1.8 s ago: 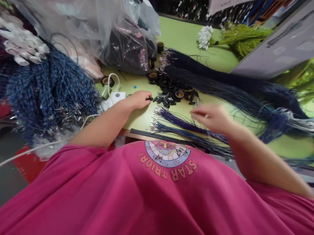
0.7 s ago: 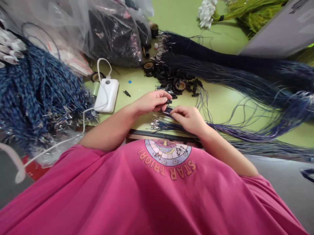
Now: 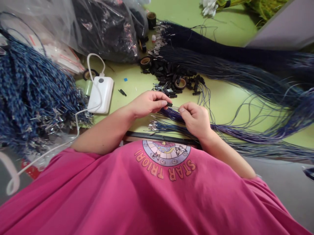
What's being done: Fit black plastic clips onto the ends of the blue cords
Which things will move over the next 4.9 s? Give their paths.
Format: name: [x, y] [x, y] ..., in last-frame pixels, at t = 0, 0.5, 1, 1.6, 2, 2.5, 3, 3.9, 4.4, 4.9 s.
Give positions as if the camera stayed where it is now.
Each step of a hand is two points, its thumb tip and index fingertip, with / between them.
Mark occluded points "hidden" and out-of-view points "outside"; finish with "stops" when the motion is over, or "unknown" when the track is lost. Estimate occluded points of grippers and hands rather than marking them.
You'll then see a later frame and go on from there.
black plastic clip: [169, 104] [170, 105] [169, 107] [167, 106] [163, 107] [166, 108] [166, 108] [169, 110] [176, 99] hidden
blue cord with metal tips: [178, 109] [177, 108] [176, 109] [177, 107] [178, 106] [173, 110] [175, 110] [176, 111] [186, 101] [200, 97]
left hand: [169, 104]/[171, 104] [169, 108]/[172, 103] [168, 110]/[170, 105] [164, 109]/[168, 106] [160, 110]/[165, 108] [164, 110]/[167, 108] [163, 110]/[167, 106] [168, 113]/[169, 111] [167, 111]/[170, 107] [158, 112]/[165, 110]
right hand: [181, 109]/[178, 113] [181, 109]/[178, 114] [177, 111]/[177, 117] [181, 105]/[178, 107] [182, 108]/[179, 109] [178, 117]/[173, 112] [181, 111]/[175, 112] [176, 113]/[171, 115] [189, 103]/[187, 108] [199, 98]/[199, 101]

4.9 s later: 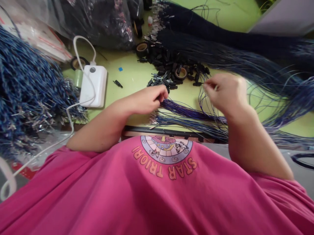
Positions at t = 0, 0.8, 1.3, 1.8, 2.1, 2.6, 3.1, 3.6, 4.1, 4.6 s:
black plastic clip: hidden [164, 90] [165, 93] [166, 96] [167, 98] [167, 100] [166, 98] [160, 96] [157, 99] [156, 99]
blue cord with metal tips: hidden hidden [176, 100] [173, 101] [173, 101] [173, 102] [171, 99] [176, 100] [181, 97] [185, 95]
left hand: [158, 104]/[165, 102] [162, 93]/[164, 88] [165, 98]/[165, 91] [166, 100]/[165, 94] [166, 103]/[166, 96] [167, 104]/[168, 99] [165, 101]/[165, 95] [160, 103]/[163, 100] [156, 105]/[161, 104] [158, 105]/[162, 103]
right hand: [201, 88]/[200, 91] [172, 119]/[166, 115] [180, 101]/[178, 106] [176, 100]/[176, 107] [175, 102]/[175, 108] [174, 104]/[173, 109] [171, 99]/[171, 105] [180, 101]/[177, 103] [189, 94]/[187, 97] [193, 97]/[191, 101]

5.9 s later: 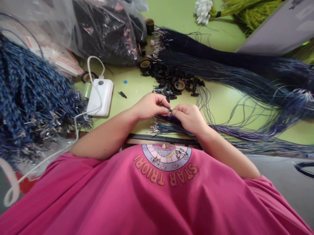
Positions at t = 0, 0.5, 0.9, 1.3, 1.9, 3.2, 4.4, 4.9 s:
blue cord with metal tips: [173, 112] [208, 89] [208, 89] hidden hidden hidden hidden hidden
handful of black plastic clips: hidden hidden [157, 92] [156, 92] [144, 87] [154, 100] [158, 97] [157, 93]
black plastic clip: hidden hidden hidden hidden hidden [168, 99] [165, 106] [166, 103]
blue cord with metal tips: hidden hidden hidden hidden hidden [175, 102] [173, 108] [173, 107]
left hand: [171, 113]/[169, 108] [164, 98]/[166, 86] [160, 97]/[161, 92] [160, 96]/[159, 91] [147, 76]/[149, 77] [165, 101]/[170, 95] [165, 104]/[163, 103] [168, 99]/[162, 99]
right hand: [174, 111]/[174, 118] [206, 91]/[205, 97] [207, 90]/[207, 90] [173, 124]/[174, 127] [173, 128]/[172, 128] [177, 104]/[176, 109] [175, 110]/[173, 114] [174, 108]/[173, 113]

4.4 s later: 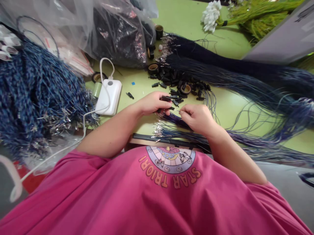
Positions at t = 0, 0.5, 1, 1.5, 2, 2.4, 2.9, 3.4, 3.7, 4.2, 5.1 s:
handful of black plastic clips: [165, 100] [165, 96] [168, 102] [165, 97] [162, 98] [162, 99] [163, 100] [163, 99] [163, 99] [166, 101] [159, 95]
blue cord with metal tips: [179, 111] [179, 110] [179, 109] [179, 107] [175, 113] [184, 112] [181, 110] [181, 110] [180, 111] [177, 112] [209, 96]
left hand: [172, 106]/[170, 106] [176, 102]/[169, 102] [177, 106]/[169, 105] [173, 101]/[167, 101] [171, 100]/[166, 101] [173, 100]/[167, 102] [175, 101]/[168, 102] [172, 102]/[168, 101] [172, 103]/[168, 103] [174, 107]/[170, 108] [162, 83]/[166, 92]
right hand: [181, 113]/[179, 117] [181, 111]/[179, 116] [179, 110]/[178, 114] [182, 107]/[178, 110] [178, 118]/[176, 118] [187, 113]/[184, 111] [184, 111]/[180, 114] [185, 112]/[180, 115] [184, 112]/[179, 115] [179, 112]/[177, 116] [210, 94]/[216, 104]

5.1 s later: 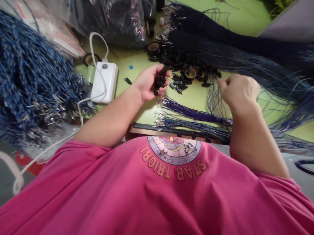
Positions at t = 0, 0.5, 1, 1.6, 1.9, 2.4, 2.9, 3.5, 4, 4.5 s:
handful of black plastic clips: [160, 80] [160, 76] [164, 87] [165, 93] [167, 91] [167, 89] [162, 87] [163, 84] [165, 85] [166, 88]
black plastic clip: hidden hidden [172, 76] [178, 89] [179, 91] [179, 93] [169, 96] [174, 93] [176, 93] [177, 97]
blue cord with metal tips: hidden hidden [172, 110] [186, 95] [189, 94] [188, 95] [177, 103] [182, 99] [185, 99] [183, 101]
left hand: [164, 64]/[168, 76] [162, 65]/[169, 69] [173, 83]/[174, 79] [177, 86]/[176, 86] [178, 91]/[178, 88] [178, 95]/[179, 92] [168, 96]/[171, 94] [172, 95]/[174, 92] [174, 95]/[176, 91] [175, 98]/[176, 94]
right hand: [218, 78]/[224, 90] [175, 114]/[175, 117] [176, 112]/[174, 111] [189, 97]/[186, 99] [196, 96]/[191, 98] [193, 98]/[187, 102] [182, 104]/[179, 105] [186, 99]/[183, 99] [189, 99]/[184, 104] [184, 101]/[182, 107]

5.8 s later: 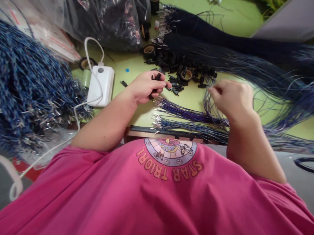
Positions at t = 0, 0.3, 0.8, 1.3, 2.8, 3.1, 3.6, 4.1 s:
handful of black plastic clips: [156, 84] [159, 86] [157, 82] [162, 86] [165, 92] [160, 86] stops
blue cord with metal tips: hidden hidden hidden [167, 116] [179, 100] [178, 97] [181, 97] [181, 95]
left hand: [167, 85]/[163, 81] [170, 74]/[165, 82] [174, 77]/[168, 84] [171, 95]/[173, 90] [174, 100]/[175, 94] [169, 97]/[171, 92] stops
right hand: [206, 91]/[207, 97] [171, 120]/[172, 122] [171, 120]/[170, 124] [171, 118]/[168, 116] [180, 100]/[181, 107] [179, 101]/[176, 102] [187, 100]/[183, 103] [185, 98]/[182, 96]

